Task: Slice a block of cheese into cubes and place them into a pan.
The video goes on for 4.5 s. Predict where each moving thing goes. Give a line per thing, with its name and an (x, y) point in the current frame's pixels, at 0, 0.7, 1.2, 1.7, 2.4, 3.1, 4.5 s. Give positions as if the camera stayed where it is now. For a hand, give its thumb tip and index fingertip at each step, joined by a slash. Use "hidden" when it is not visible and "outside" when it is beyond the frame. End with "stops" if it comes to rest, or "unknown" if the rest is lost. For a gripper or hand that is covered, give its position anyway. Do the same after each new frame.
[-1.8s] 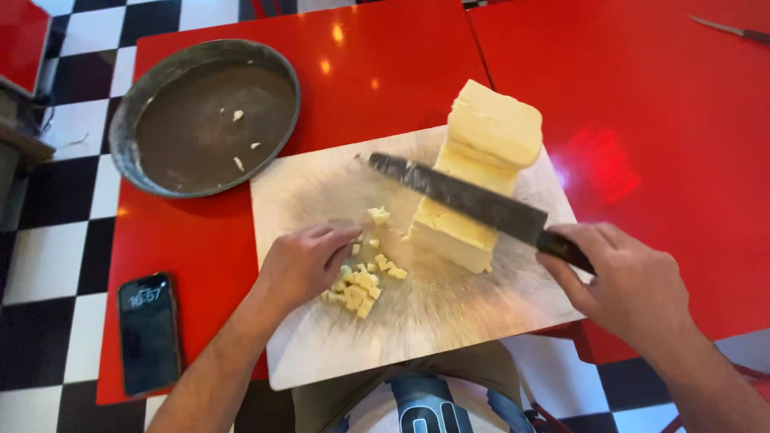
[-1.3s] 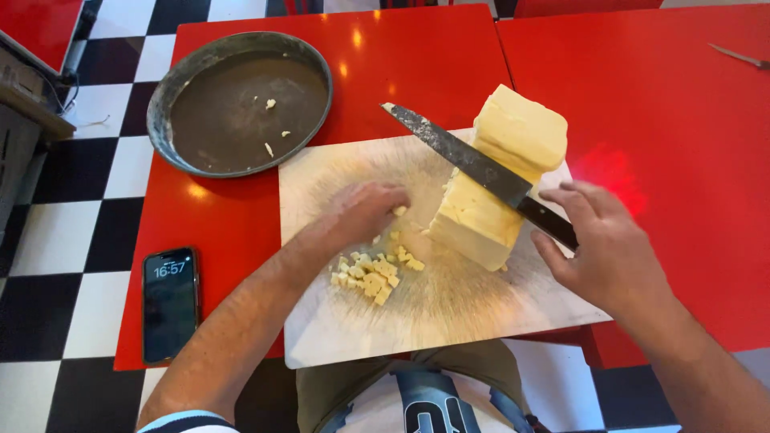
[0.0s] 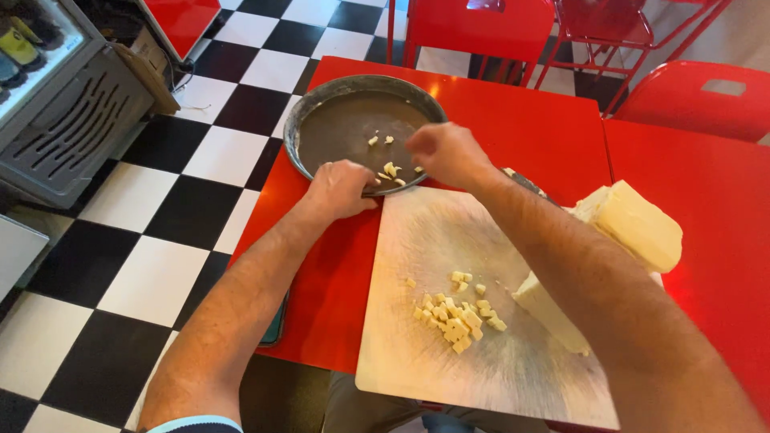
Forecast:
round dark metal pan: (366, 135) (393, 156) (407, 167) stops
bunch of small cheese cubes: (455, 320) (455, 320) (455, 320) (455, 320) (433, 269) (424, 165) (448, 294)
left hand: (372, 200)/(373, 186) (422, 239)/(423, 219) (414, 173)/(412, 157) (401, 157)/(414, 131) (423, 282)/(428, 261) (410, 158)/(413, 146) (435, 306)/(443, 276)
right hand: (416, 154)/(409, 140) (463, 266)/(447, 258) (418, 160)/(417, 157) (431, 163)/(427, 129) (431, 280)/(437, 264) (424, 143)/(418, 140) (470, 313)/(457, 275)

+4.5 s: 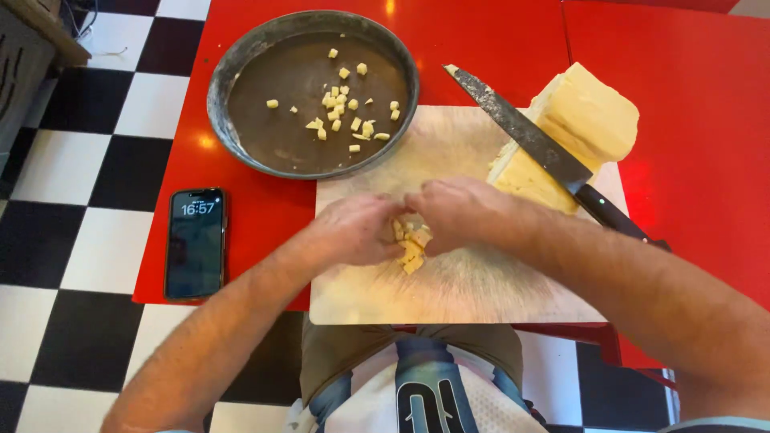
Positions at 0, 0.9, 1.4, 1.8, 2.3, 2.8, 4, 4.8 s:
bunch of small cheese cubes: (411, 238) (361, 116) (345, 105) (427, 254) (406, 228) (392, 167) (348, 83) (353, 103)
left hand: (397, 253)/(403, 221) (355, 127)/(354, 108) (332, 113)/(337, 60) (334, 109)/(329, 81) (409, 253)/(391, 220) (387, 190)/(376, 175) (339, 86)/(343, 60) (354, 93)/(354, 74)
right hand: (434, 254)/(417, 217) (366, 121)/(362, 113) (353, 110)/(351, 101) (355, 102)/(353, 76) (416, 247)/(405, 213) (392, 192)/(381, 168) (353, 85)/(347, 72) (361, 90)/(351, 84)

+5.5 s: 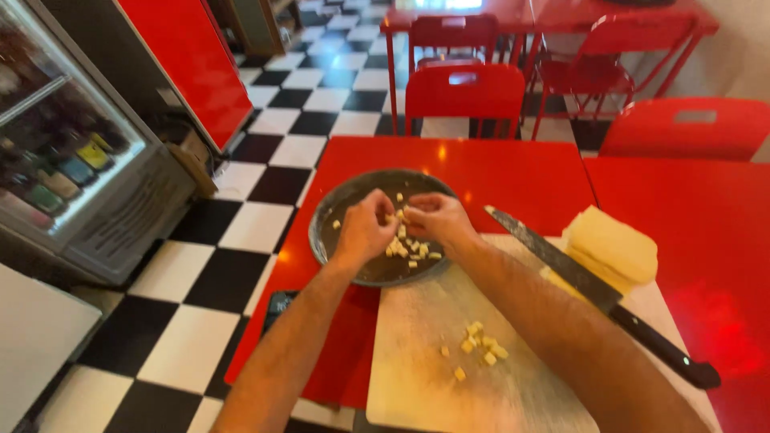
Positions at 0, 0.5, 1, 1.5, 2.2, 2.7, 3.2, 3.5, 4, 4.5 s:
bunch of small cheese cubes: (399, 216) (401, 212) (475, 334) (451, 310) (400, 223) (447, 327) (428, 239) (401, 218) stops
left hand: (396, 215)/(388, 211) (403, 213)/(396, 211) (390, 221)/(383, 201) (439, 316)/(439, 306) (386, 230)/(380, 211) (454, 364)/(453, 334) (391, 241)/(396, 214) (398, 228)/(394, 214) (391, 220)/(393, 207) (403, 228)/(395, 216)
right hand: (408, 211)/(411, 204) (404, 206)/(398, 211) (430, 245)/(426, 218) (455, 322)/(441, 311) (405, 228)/(402, 215) (458, 338)/(451, 295) (420, 243)/(418, 232) (403, 216)/(408, 204) (405, 215)/(406, 209) (409, 219)/(409, 211)

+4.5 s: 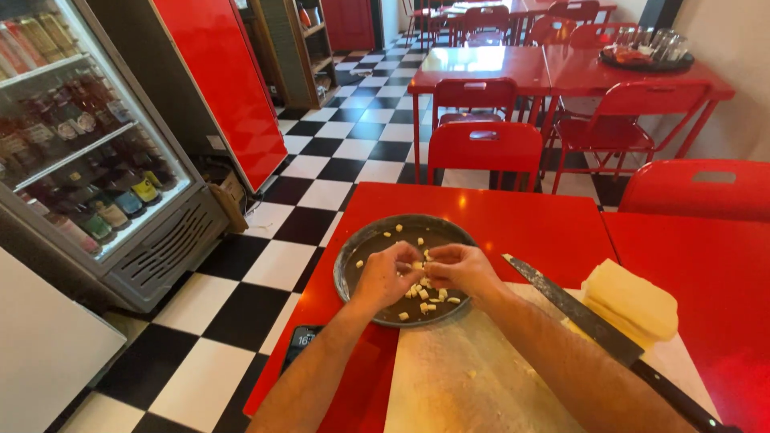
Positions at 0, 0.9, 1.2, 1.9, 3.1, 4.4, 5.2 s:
large black-handled knife: (606, 336) (606, 336) (611, 330) (668, 372) (646, 322) (603, 320) (600, 321)
left hand: (425, 272)/(417, 260) (418, 306)/(420, 296) (467, 382)/(464, 366) (538, 267)/(540, 250) (540, 300)/(548, 290) (535, 296)/(541, 279) (532, 290)/(539, 269)
right hand: (431, 263)/(431, 255) (609, 379)/(625, 325) (660, 421)/(666, 384) outside outside outside outside

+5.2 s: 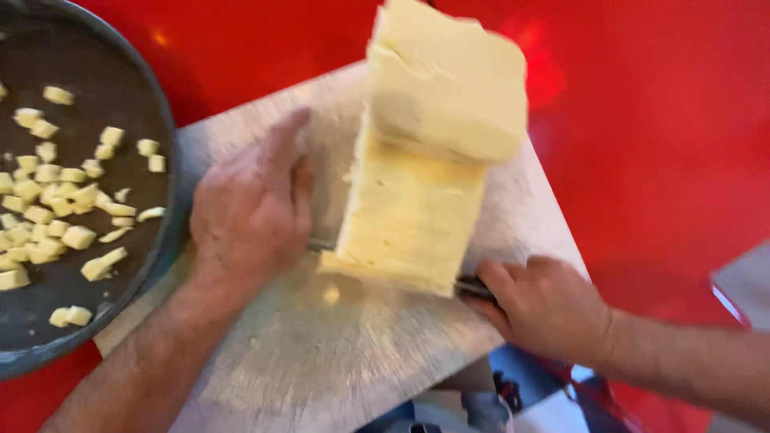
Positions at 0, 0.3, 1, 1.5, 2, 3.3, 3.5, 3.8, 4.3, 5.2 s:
large black-handled knife: (433, 279) (418, 280) (387, 319) (396, 307) (385, 392) (385, 366) (386, 356) (382, 360) (384, 348) (416, 309)
flat cheese slice: (387, 274) (383, 279) (374, 345) (358, 355) (367, 334) stops
bunch of cheese strips: hidden hidden hidden hidden hidden hidden hidden (345, 373) (345, 373) (337, 402)
left hand: (306, 154)/(301, 102) (292, 168)/(286, 118) (351, 399)/(366, 342) (344, 408)/(351, 385) (250, 417)/(251, 391) (244, 373)/(254, 341) (244, 370)/(252, 340) (248, 374)/(247, 343) (240, 357)/(251, 326) outside/(295, 407)
right hand: (469, 308)/(488, 283) (465, 309)/(481, 276) (443, 362)/(465, 332) (467, 368)/(468, 337) (466, 408)/(476, 375) (454, 387)/(472, 363) (454, 374)/(466, 342) (454, 388)/(475, 374) (454, 372)/(474, 346) (483, 374)/(500, 371)

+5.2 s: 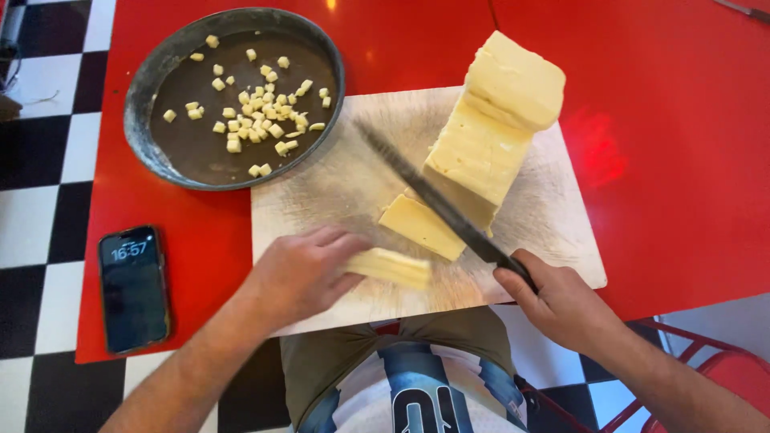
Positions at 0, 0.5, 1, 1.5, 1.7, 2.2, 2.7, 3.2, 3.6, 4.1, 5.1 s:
large black-handled knife: (457, 221) (440, 244) (437, 244) (437, 235) (439, 239) (432, 243) (445, 233) (445, 236) (442, 227) (445, 229) (453, 230)
bunch of cheese strips: (387, 267) (360, 267) stops
bunch of cheese strips: hidden hidden hidden hidden (415, 233) (412, 246) (380, 272) (362, 262) stops
left hand: (364, 275)/(365, 242) (344, 235)/(354, 187) (333, 221)/(347, 188) (329, 224)/(349, 180) (329, 216)/(349, 183) (366, 239)/(392, 209) (355, 279)/(361, 255) (361, 292)/(364, 235) (345, 214)/(362, 171) (343, 203)/(358, 166) (344, 198)/(364, 162)
right hand: (500, 274)/(514, 287) (485, 282)/(505, 280) (480, 282)/(491, 276) (485, 276)/(498, 267) (486, 283)/(502, 272) (474, 268)/(480, 302) (476, 273)/(487, 293) (494, 275)/(513, 273) (487, 267)/(505, 261) (480, 263)/(489, 268) (490, 265)/(496, 281)

